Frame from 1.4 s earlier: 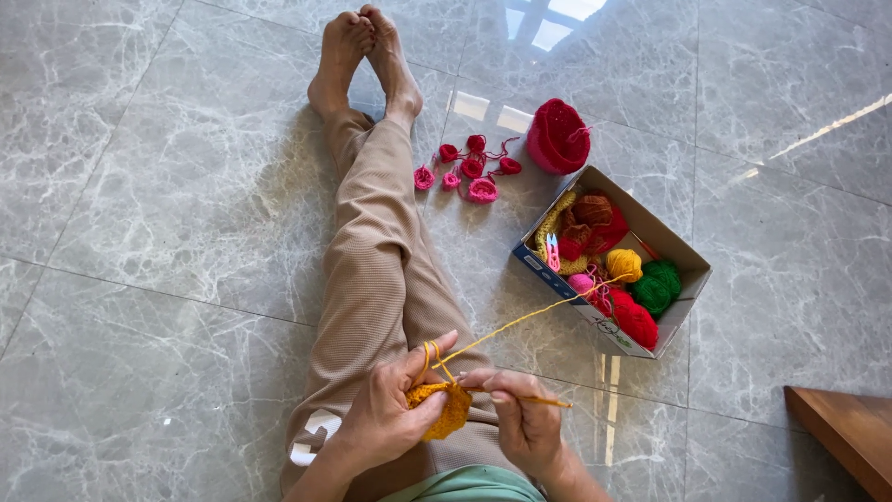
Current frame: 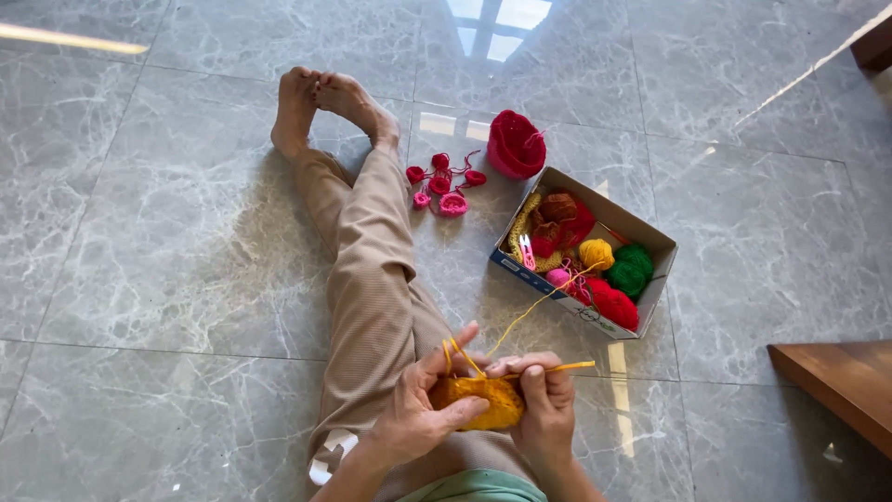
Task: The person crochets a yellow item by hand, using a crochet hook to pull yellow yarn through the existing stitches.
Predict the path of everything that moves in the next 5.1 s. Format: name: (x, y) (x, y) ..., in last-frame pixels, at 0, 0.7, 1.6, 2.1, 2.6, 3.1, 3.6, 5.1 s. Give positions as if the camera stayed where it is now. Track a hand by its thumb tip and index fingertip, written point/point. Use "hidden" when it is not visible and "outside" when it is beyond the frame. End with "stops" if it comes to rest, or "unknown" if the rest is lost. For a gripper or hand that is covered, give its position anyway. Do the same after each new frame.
yellow crocheted piece: (478, 402) (466, 412) (465, 412) (453, 422) (442, 414) (443, 420) (466, 418) (469, 409)
orange-gold crochet hook: (541, 371) (504, 390) (506, 407) (503, 405) (527, 413) (525, 408) (521, 391) (511, 389)
left hand: (478, 409)/(472, 328) (458, 391)/(405, 311) (476, 392)/(423, 305) (463, 392)/(415, 312) (447, 394)/(405, 305) (440, 390)/(412, 308) (467, 402)/(409, 314) (472, 411)/(437, 324)
right hand: (533, 372)/(515, 371) (497, 389)/(494, 379) (496, 399)/(494, 395) (483, 399)/(480, 391) (508, 408)/(506, 398) (511, 409)/(509, 403) (514, 396)/(506, 386) (512, 391)/(503, 383)

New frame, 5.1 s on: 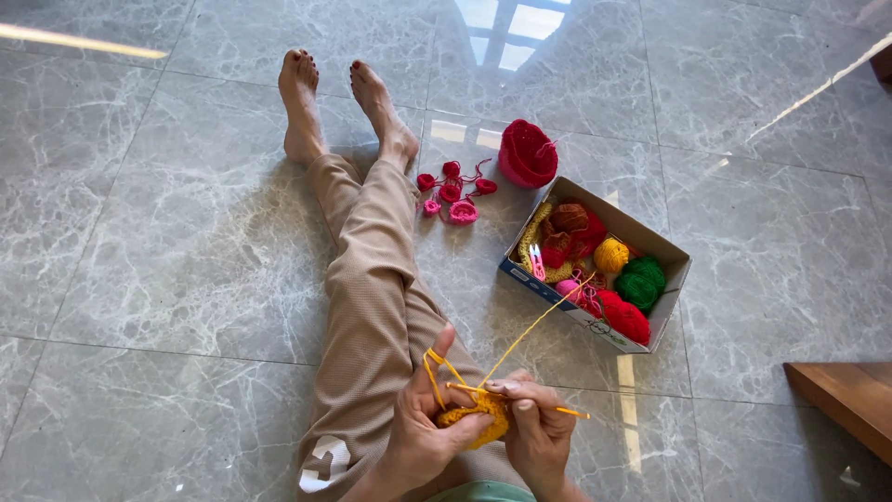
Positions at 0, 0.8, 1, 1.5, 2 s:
yellow crocheted piece: (475, 420) (463, 438) (463, 446) (448, 451) (437, 459)
orange-gold crochet hook: (519, 400) (512, 432) (527, 418) (535, 422) (537, 437)
left hand: (478, 422)/(445, 333) (474, 411)/(427, 325) (472, 420)/(434, 325) (462, 428)/(442, 325) (451, 437)/(451, 333)
right hand: (519, 402)/(510, 394) (486, 413)/(486, 403) (501, 418)/(496, 404) (525, 426)/(516, 414) (524, 443)/(516, 427)

